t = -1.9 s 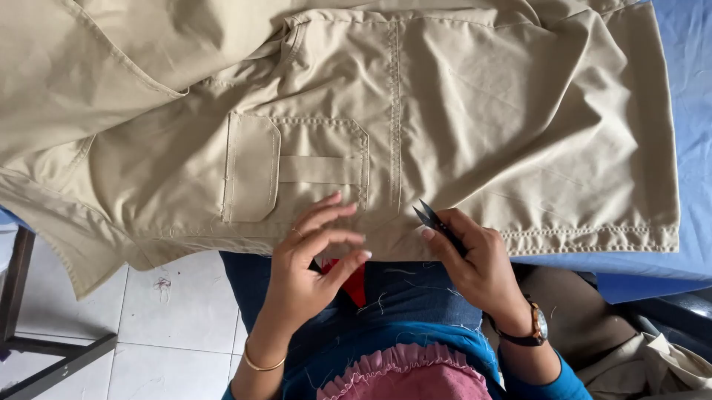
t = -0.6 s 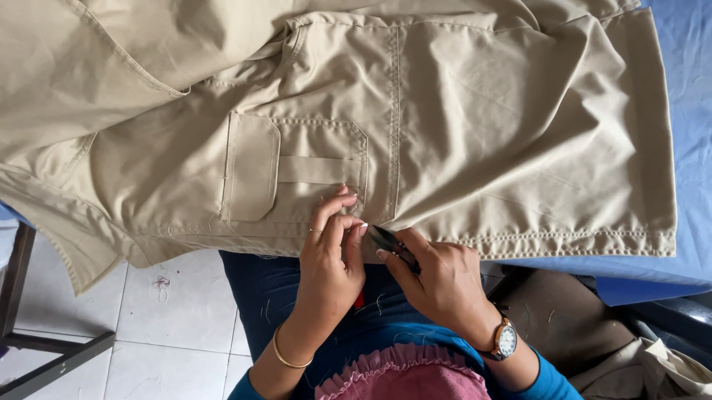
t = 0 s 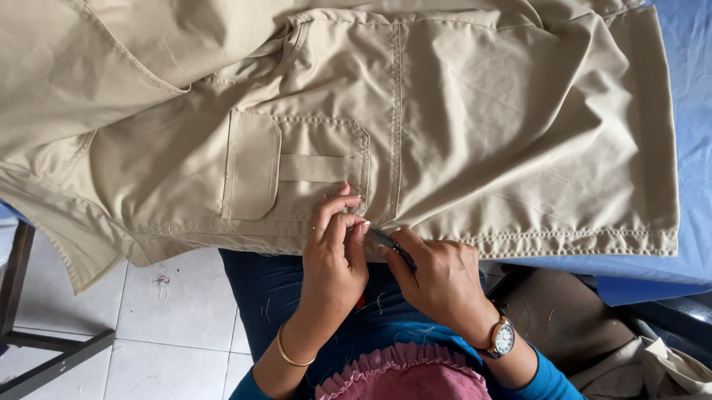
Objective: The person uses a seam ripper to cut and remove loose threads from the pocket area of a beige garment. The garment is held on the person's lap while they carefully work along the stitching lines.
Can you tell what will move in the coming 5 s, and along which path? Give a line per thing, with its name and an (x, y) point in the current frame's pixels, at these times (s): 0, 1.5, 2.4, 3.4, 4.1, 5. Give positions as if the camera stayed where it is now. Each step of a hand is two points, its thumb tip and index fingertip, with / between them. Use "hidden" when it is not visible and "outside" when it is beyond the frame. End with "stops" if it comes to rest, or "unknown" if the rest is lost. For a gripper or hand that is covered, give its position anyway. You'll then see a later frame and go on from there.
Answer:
black thread snips: (392, 246) (428, 227) (398, 206) (426, 256) (368, 253) (368, 251)
left hand: (358, 222)/(365, 224) (353, 288)/(337, 274) (358, 241)/(353, 232) (331, 243)/(343, 250) (333, 247)/(343, 256) (329, 247)/(344, 258)
right hand: (388, 250)/(403, 248) (423, 240)/(413, 224) (392, 209)/(386, 162) (415, 267)/(423, 252) (370, 261)/(383, 256) (374, 258)/(387, 259)

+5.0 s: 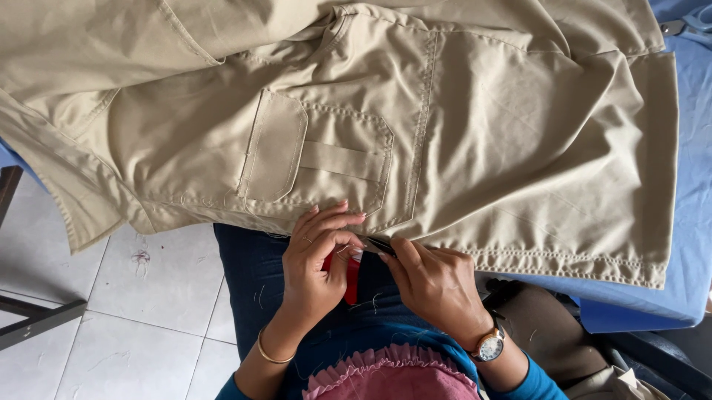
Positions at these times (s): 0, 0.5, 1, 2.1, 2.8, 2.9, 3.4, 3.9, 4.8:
black thread snips: (382, 246) (383, 244) (390, 240) (377, 243) (378, 244) (384, 240) (395, 239) (368, 243) (397, 240)
left hand: (344, 237)/(359, 249) (340, 238)/(358, 249) (358, 240)/(365, 232) (333, 230)/(357, 237) (324, 232)/(353, 241) (331, 232)/(347, 242) (350, 236)/(351, 230) (331, 231)/(346, 232) (311, 241)/(315, 241)
right hand: (387, 253)/(399, 256) (388, 251)/(400, 258) (394, 250)/(403, 249) (381, 252)/(394, 252) (382, 249)/(390, 250) (388, 249)/(396, 245) (394, 249)/(401, 236) (371, 251)/(382, 247) (392, 249)/(397, 239)

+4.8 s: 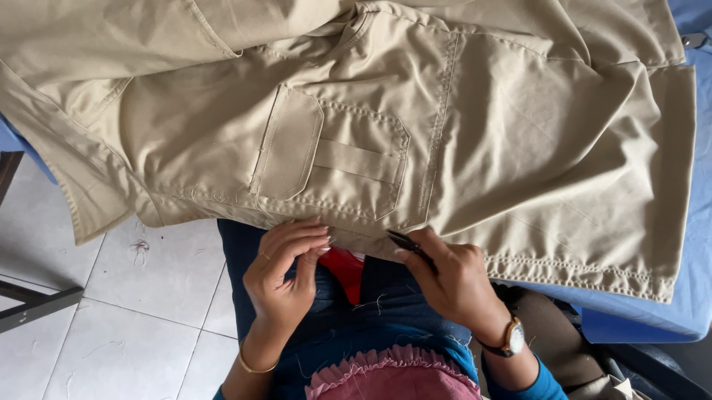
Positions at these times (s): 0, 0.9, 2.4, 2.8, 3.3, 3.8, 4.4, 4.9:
black thread snips: (408, 244) (397, 222) (404, 258) (390, 229) (377, 231) stops
left hand: (323, 243)/(327, 242) (328, 232)/(339, 233) (349, 236)/(346, 235) (354, 241)/(350, 240) (349, 236)/(345, 240) (352, 239)/(348, 245) (350, 239)/(343, 242) (347, 237)/(341, 235)
right hand: (403, 254)/(408, 243) (390, 230)/(412, 234) (409, 265)/(392, 246) (380, 240)/(381, 212) (369, 234)/(370, 218) stops

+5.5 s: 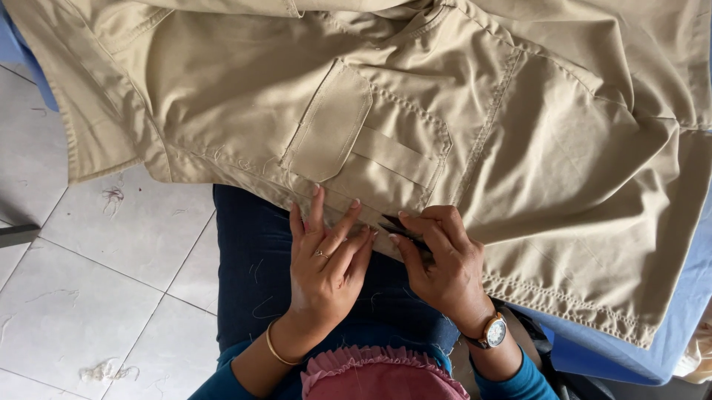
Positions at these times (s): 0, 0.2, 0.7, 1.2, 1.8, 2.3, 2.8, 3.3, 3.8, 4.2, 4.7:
black thread snips: (404, 231) (401, 234) (406, 232) (405, 231) (402, 231) (408, 233) (404, 238) (394, 234) (413, 266) (470, 244) (461, 245)
left hand: (377, 235)/(371, 238) (375, 232)/(370, 238) (377, 236)/(368, 232) (378, 233)/(369, 245) (381, 233)/(372, 247) (380, 245)/(367, 256) (380, 245)/(367, 257) (380, 248)/(367, 259) (345, 295)/(331, 303) (385, 227)/(390, 222) (381, 225)/(386, 229)
right hand: (399, 234)/(402, 217) (393, 237)/(398, 217) (398, 234)/(403, 216) (398, 235)/(403, 214) (398, 235)/(399, 215) (402, 239)/(407, 219) (400, 243)/(403, 223) (396, 240)/(396, 225) (409, 273)/(408, 253) (458, 249)/(463, 229) (443, 250)/(450, 225)

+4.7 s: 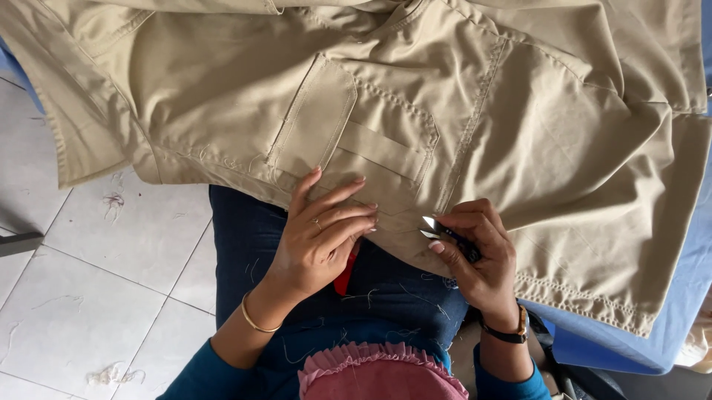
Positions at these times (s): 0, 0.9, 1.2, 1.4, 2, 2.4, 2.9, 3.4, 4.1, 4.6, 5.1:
black thread snips: (451, 237) (422, 241) (400, 236) (395, 233) (385, 230) (387, 231) (382, 229) (389, 235) (398, 225) stops
left hand: (370, 219)/(374, 224) (367, 231)/(324, 275) (366, 226)/(355, 262) (367, 227)/(370, 217) (366, 230)/(366, 217) stops
right hand: (433, 243)/(439, 217) (402, 245)/(413, 223) (392, 239)/(403, 224) (387, 238)/(400, 227) (384, 236)/(392, 226) (386, 237)/(397, 228) (384, 234)/(391, 228) (390, 239)/(394, 228) (384, 227)/(390, 211) stops

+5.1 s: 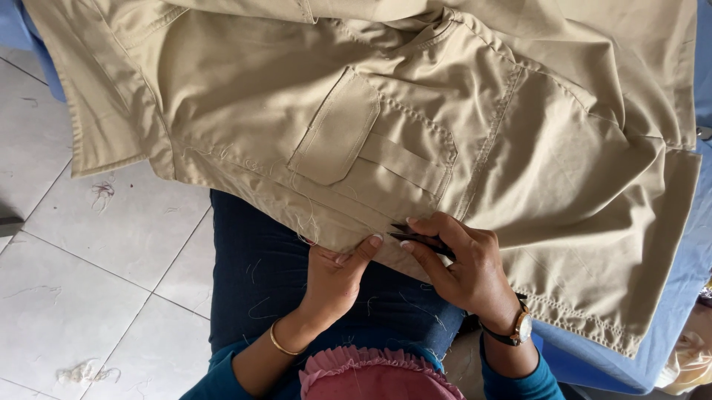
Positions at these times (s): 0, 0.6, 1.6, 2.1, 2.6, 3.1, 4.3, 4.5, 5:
black thread snips: (418, 238) (417, 237) (402, 233) (407, 238) (399, 243) (409, 240) (429, 239) (412, 247) (407, 242)
left hand: (377, 239)/(382, 231) (376, 243)/(380, 237) (383, 241)/(389, 233) (382, 241)/(386, 232) (379, 239)/(386, 230) (370, 248)/(376, 241) (371, 226)/(383, 225) (364, 229)/(381, 226) (359, 220)/(378, 222)
right hand: (405, 240)/(412, 226) (403, 239)/(409, 225) (409, 241)/(405, 236) (405, 244)/(405, 233) (406, 247)/(399, 242) (404, 249)/(408, 238) (416, 247)/(420, 225) (404, 261)/(410, 235) (397, 251)/(406, 239)

